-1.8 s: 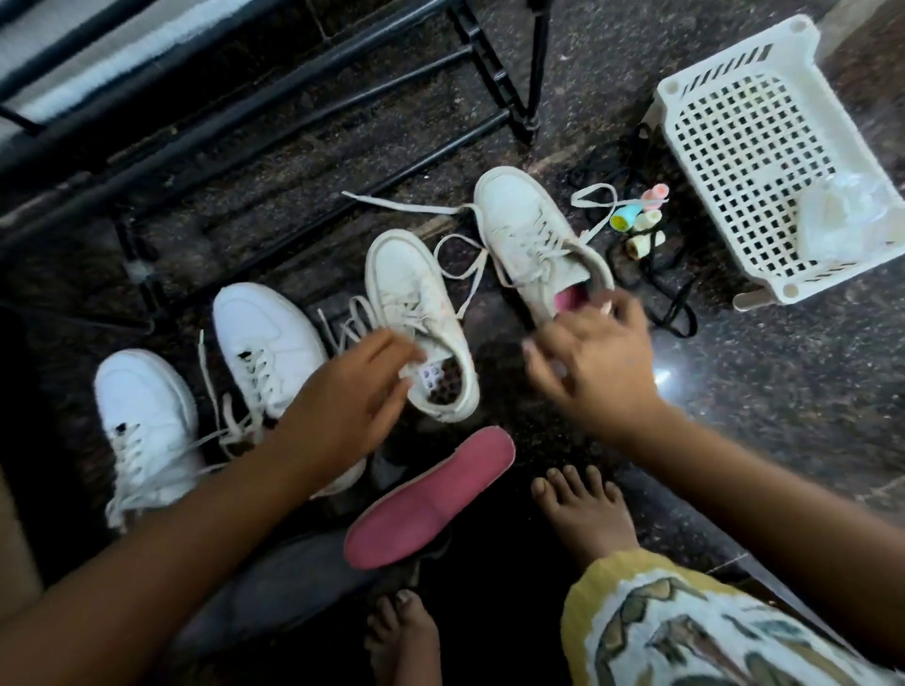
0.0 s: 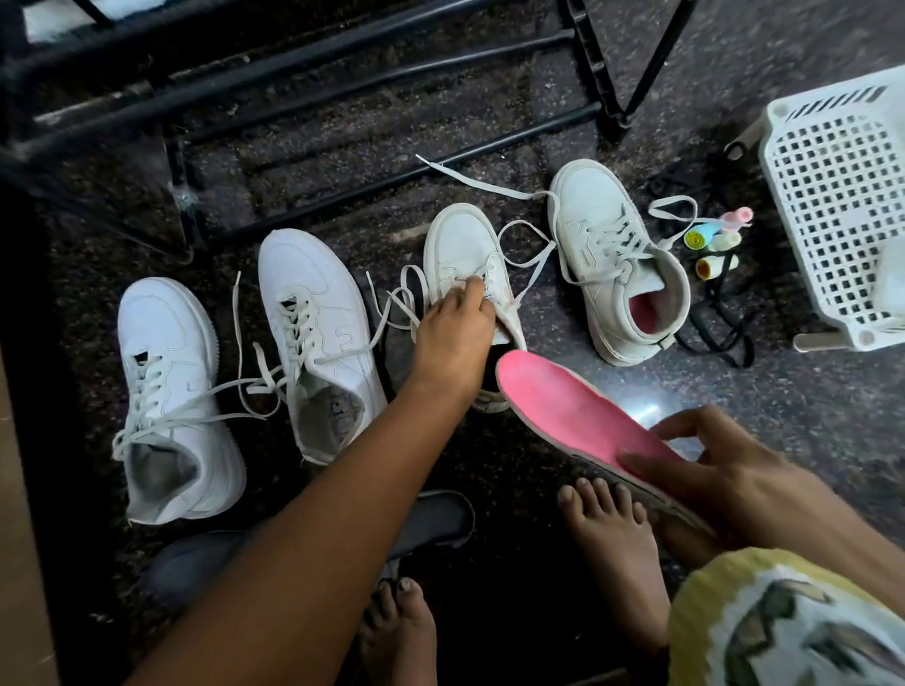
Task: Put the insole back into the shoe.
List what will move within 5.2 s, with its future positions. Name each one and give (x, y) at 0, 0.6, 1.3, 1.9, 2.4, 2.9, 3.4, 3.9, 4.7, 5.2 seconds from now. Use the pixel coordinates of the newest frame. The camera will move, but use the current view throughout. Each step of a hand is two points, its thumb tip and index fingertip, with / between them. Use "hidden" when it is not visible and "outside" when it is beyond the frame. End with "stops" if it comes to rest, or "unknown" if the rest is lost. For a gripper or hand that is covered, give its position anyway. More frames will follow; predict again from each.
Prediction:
pink insole: (601, 431) (560, 398) (502, 382) (517, 408) (513, 388) (485, 364) (489, 365) (494, 366) (476, 365) (488, 346)
left hand: (468, 324)/(478, 293) (486, 307)/(496, 297) (483, 318)/(496, 305) (478, 314)/(492, 310) (483, 315)/(494, 310) (480, 319)/(494, 312) (481, 313)/(488, 313) (481, 318)/(488, 319) (486, 316)/(487, 314) (484, 312)/(487, 308)
right hand: (576, 528)/(569, 507) (576, 458)/(577, 452) (521, 430)/(509, 400) (533, 484)/(504, 421) (537, 458)/(496, 412) (487, 415)/(476, 372) (468, 351)/(473, 328) (526, 420)/(506, 393) (470, 415)/(495, 365) (472, 423)/(494, 398)

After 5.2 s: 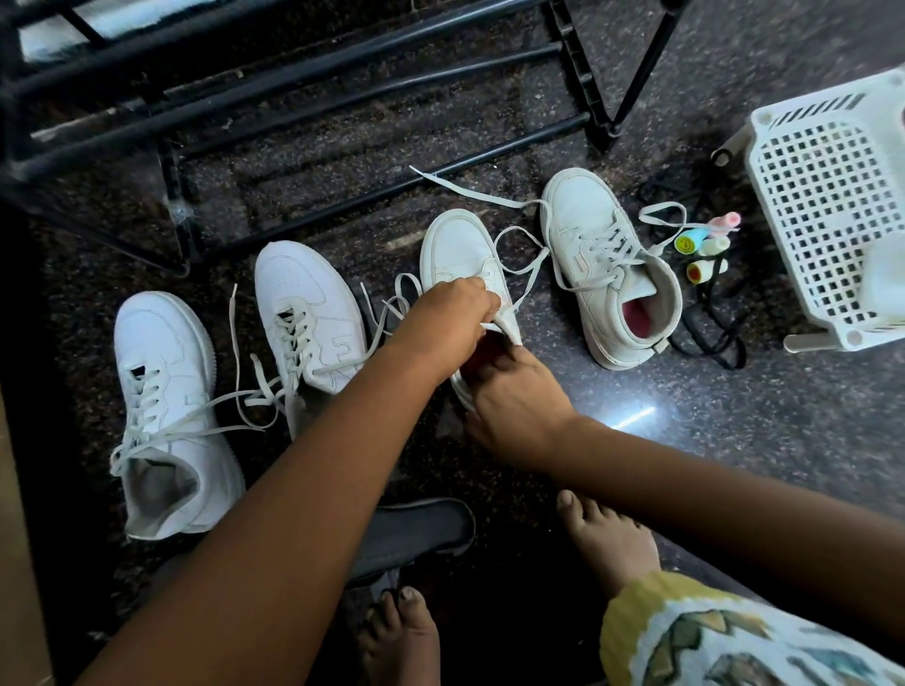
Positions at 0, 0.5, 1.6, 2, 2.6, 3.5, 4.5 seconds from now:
dark grey insole: (396, 535) (396, 535) (352, 537) (317, 583) (327, 582) (335, 522) (303, 450)
left hand: (480, 320)/(483, 316) (475, 319)/(484, 313) (350, 567)/(352, 587) (276, 560)/(294, 548) (263, 423)/(353, 439) (281, 441)/(282, 430) (289, 437)/(284, 387)
right hand: (471, 430)/(492, 404) (439, 407)/(461, 359) (448, 563)/(434, 549) (429, 685)/(387, 606) (321, 668)/(271, 655) (353, 620)/(324, 595) (338, 486)/(293, 460)

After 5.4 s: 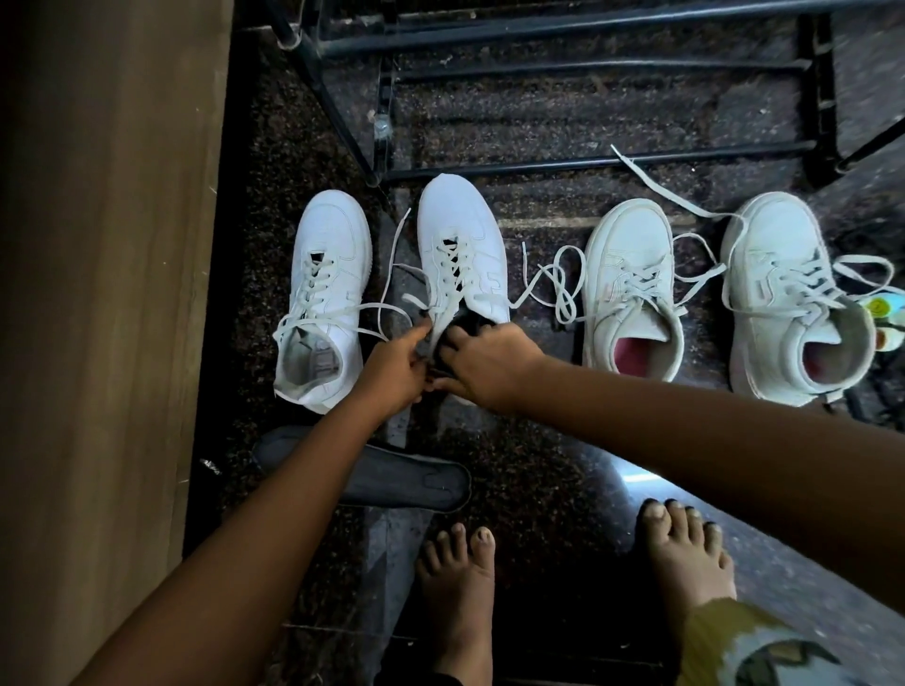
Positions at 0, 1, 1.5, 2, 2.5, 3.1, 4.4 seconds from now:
dark grey insole: (465, 328) (463, 329) (462, 332) (463, 331) (463, 331) (466, 337) (470, 351)
dark grey insole: (371, 474) (371, 474) (371, 474) (371, 474) (371, 474) (371, 474) (342, 463)
left hand: (421, 362)/(430, 318) (429, 361)/(431, 319) (429, 359)/(430, 319) (430, 360)/(429, 320) (419, 360)/(430, 319) (428, 355)/(433, 320) (408, 490)/(415, 481)
right hand: (441, 381)/(455, 351) (439, 369)/(444, 362) (429, 374)/(460, 382) (440, 390)/(447, 377) (427, 390)/(467, 387) (464, 394)/(473, 391) (452, 533)/(421, 479)

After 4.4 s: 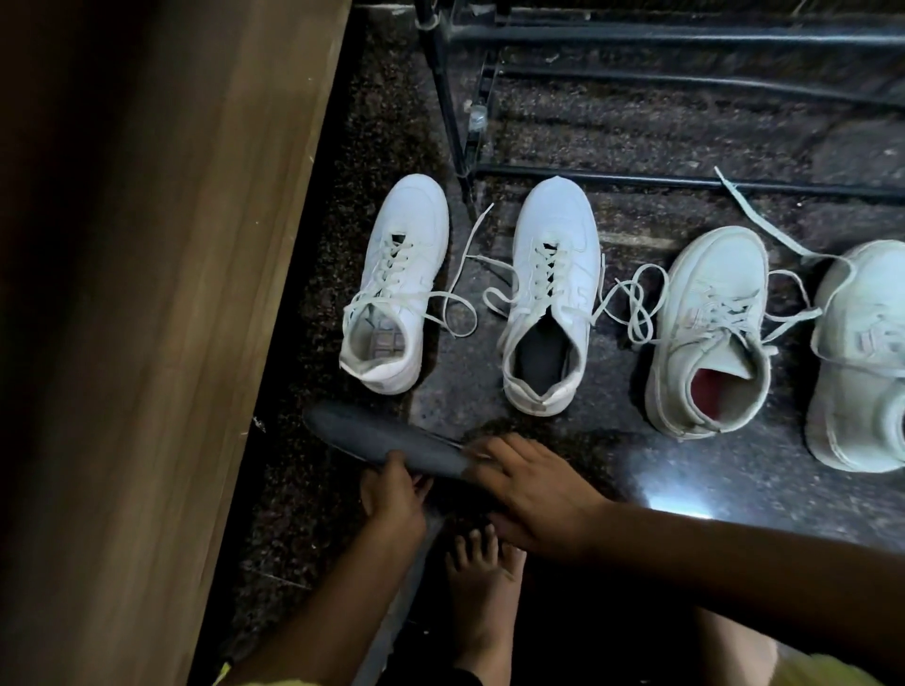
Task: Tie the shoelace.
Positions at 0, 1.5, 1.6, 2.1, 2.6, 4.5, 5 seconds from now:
dark grey insole: (403, 444) (411, 375) (410, 367) (398, 342) (399, 334) stops
left hand: (442, 481)/(448, 474) (384, 364)/(377, 336) (386, 365)/(377, 333) (380, 362)/(374, 334) (374, 359)/(371, 333) (360, 366)/(363, 328) (370, 357)/(373, 333)
right hand: (495, 533)/(471, 474) (396, 407)/(408, 432) (397, 405)/(416, 420) (388, 382)/(404, 380) (357, 375)/(401, 332) (374, 373)/(391, 358) (390, 385)/(396, 364)

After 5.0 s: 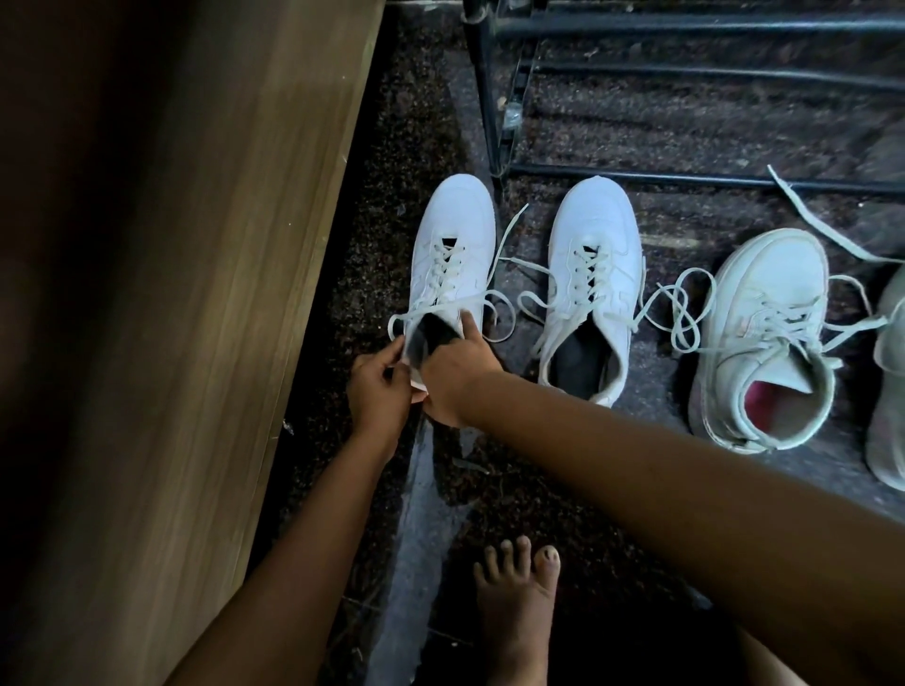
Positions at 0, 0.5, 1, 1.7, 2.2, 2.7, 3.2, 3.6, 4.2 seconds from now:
dark grey insole: (431, 338) (425, 335) (441, 338) (450, 349) stops
white shoelace: (440, 294) (440, 294) (440, 294) (444, 299) (442, 277) (453, 281) (449, 283) (455, 251) (456, 280)
left hand: (401, 361)/(403, 336) (394, 363)/(395, 337) (408, 361)/(401, 339) (408, 309)/(414, 300) (319, 203)/(321, 208) (414, 306)/(430, 321) (415, 267)/(419, 268) (470, 211)/(496, 195) (468, 285)/(449, 244)
right hand: (422, 391)/(427, 368) (432, 381)/(423, 356) (439, 387)/(442, 381) (468, 327)/(471, 289) (482, 290)/(485, 287) (481, 238)/(490, 224) (478, 252)/(492, 251) (418, 289)/(415, 284) (464, 250)/(448, 253)

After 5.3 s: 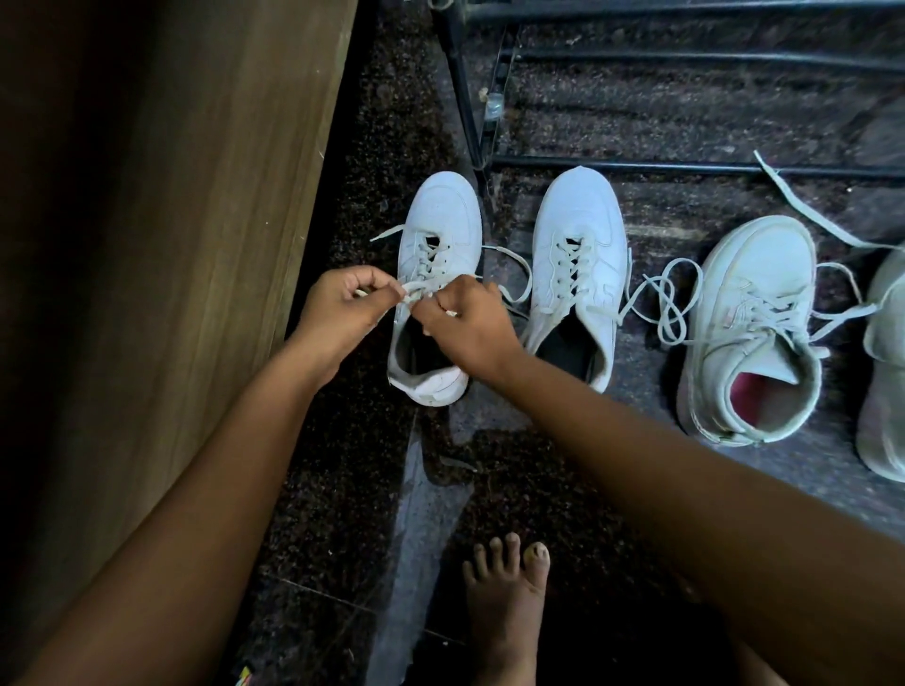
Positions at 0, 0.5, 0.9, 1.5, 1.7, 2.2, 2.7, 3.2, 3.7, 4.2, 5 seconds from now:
white shoelace: (419, 290) (423, 273) (410, 284) (413, 283) (416, 288) (422, 297) (422, 299) (428, 301) (427, 300) (423, 299) (412, 247)
left hand: (399, 290)/(408, 294) (376, 274)/(376, 272) (388, 267)/(381, 266) (392, 273)/(394, 276) (343, 297)/(337, 300) (324, 313)/(315, 317) (332, 400)/(325, 404) (404, 296)/(416, 284) (400, 288)/(394, 289) (382, 288)/(384, 290) (390, 228)/(402, 244)
right hand: (407, 298)/(429, 338) (556, 147)/(604, 152) (401, 312)/(411, 285) (423, 287)/(434, 298) (463, 268)/(471, 280) (527, 271)/(530, 271) (549, 228)/(573, 218) (449, 311)/(450, 300) (465, 312)/(462, 294) (451, 294)/(466, 317) (420, 227)/(405, 205)

